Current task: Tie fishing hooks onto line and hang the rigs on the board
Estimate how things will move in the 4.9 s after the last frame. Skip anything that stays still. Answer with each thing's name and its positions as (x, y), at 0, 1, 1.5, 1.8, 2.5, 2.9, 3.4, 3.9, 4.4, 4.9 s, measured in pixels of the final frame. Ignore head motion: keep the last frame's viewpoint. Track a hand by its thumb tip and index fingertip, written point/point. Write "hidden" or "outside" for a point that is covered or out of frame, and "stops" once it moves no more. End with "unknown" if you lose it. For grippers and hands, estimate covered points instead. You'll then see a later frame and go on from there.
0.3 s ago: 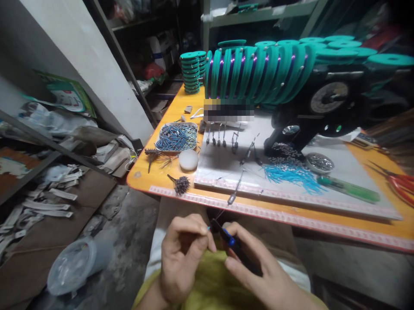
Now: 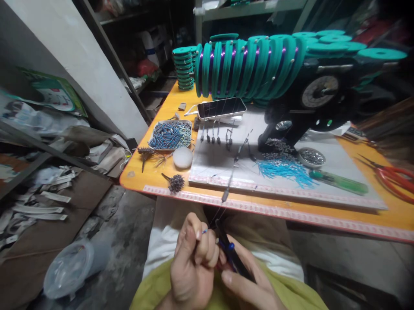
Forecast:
blue-handled pliers: (231, 252) (227, 254) (393, 210) (403, 200) stops
fishing line rig with swivel and sinker: (212, 222) (210, 226) (203, 218) (214, 225) (229, 212) (230, 202) (226, 212) (228, 221) (226, 212) (218, 227)
pink-handled needle tool: hidden (222, 268) (219, 256) (225, 262) hidden hidden hidden hidden hidden hidden
left hand: (189, 222)/(194, 245) (192, 225)/(193, 246) (188, 230)/(187, 238) (205, 228)/(202, 244) (201, 194)/(210, 225) (218, 210)/(220, 226) (190, 192)/(208, 221) (213, 195)/(213, 223) (201, 203)/(211, 220) (211, 228)/(201, 222)
right hand: (225, 271)/(218, 264) (217, 266)/(217, 264) (355, 220)/(399, 202) (363, 209)/(389, 180) (255, 187)/(237, 201) (241, 239)/(223, 194) (258, 190)/(238, 203) (250, 214)/(227, 210) (233, 219)/(223, 211) (227, 232)/(219, 225)

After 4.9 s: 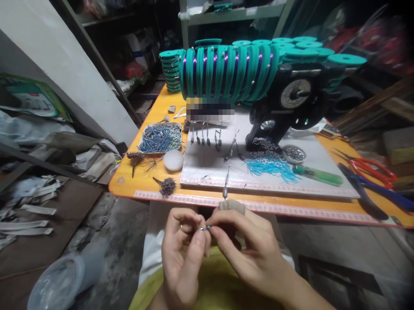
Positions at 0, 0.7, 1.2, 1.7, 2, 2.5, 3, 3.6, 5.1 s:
red-handled scissors: (368, 169) (368, 169) (368, 169) (368, 169) (368, 169) (370, 164) (320, 193) (233, 254) hidden
fishing line rig with swivel and sinker: (208, 227) (209, 226) (210, 226) (211, 228) (212, 227) (213, 220) (214, 214) (206, 217) (204, 214)
left hand: (201, 229)/(192, 224) (210, 226)/(202, 229) (207, 228)/(205, 229) (207, 234)/(206, 233) (206, 232)/(206, 230) unknown
right hand: (217, 232)/(210, 225) (218, 231)/(213, 224) (220, 231)/(214, 224) (220, 232)/(214, 226) (222, 231)/(215, 220) (373, 165)/(366, 156) (312, 204)/(316, 170) (229, 252)/(221, 228) unknown

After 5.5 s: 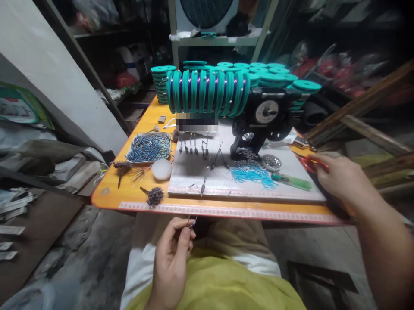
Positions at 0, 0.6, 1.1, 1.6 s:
fishing line rig with swivel and sinker: (195, 221) (187, 226) (188, 216) (201, 186)
left hand: (188, 227)/(188, 223) (185, 231)/(182, 234) (182, 224)/(181, 228) (164, 225)/(170, 231)
right hand: (311, 159)/(309, 155) (191, 223)/(189, 228) (189, 217)/(187, 223) (204, 190)/(207, 191)

